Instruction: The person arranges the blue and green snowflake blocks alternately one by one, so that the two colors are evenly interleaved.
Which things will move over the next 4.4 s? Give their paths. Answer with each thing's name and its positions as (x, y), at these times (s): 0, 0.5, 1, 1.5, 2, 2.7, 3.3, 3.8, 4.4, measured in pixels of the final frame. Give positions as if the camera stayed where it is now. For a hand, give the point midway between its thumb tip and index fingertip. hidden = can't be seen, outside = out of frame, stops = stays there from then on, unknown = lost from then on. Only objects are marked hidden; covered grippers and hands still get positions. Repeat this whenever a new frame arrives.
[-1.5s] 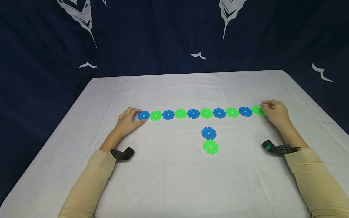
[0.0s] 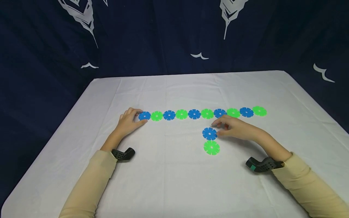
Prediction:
blue snowflake block: (209, 134) (209, 134) (210, 133) (210, 131) (211, 128) (213, 127) (238, 104) (267, 101) (277, 106)
right hand: (219, 130) (213, 134) (213, 133) (214, 131) (217, 128) (218, 123) (245, 102) (273, 96) (285, 102)

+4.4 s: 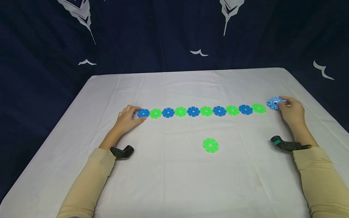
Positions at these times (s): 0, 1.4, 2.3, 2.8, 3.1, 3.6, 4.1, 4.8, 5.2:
right hand: (284, 99) (277, 104) (273, 80) (223, 123) (217, 140) (213, 147) (215, 147) (214, 147) (212, 146)

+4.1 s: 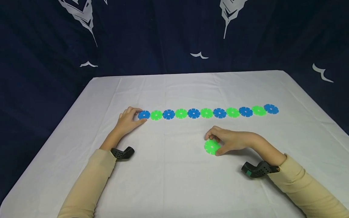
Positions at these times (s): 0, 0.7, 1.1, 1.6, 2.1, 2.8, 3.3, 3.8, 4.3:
green snowflake block: (212, 147) (213, 146) (211, 146) (216, 141) (232, 119) (268, 100) (290, 104) (290, 105) (287, 107)
right hand: (215, 149) (214, 148) (212, 148) (215, 140) (233, 116) (272, 96) (297, 100) (299, 104) (295, 106)

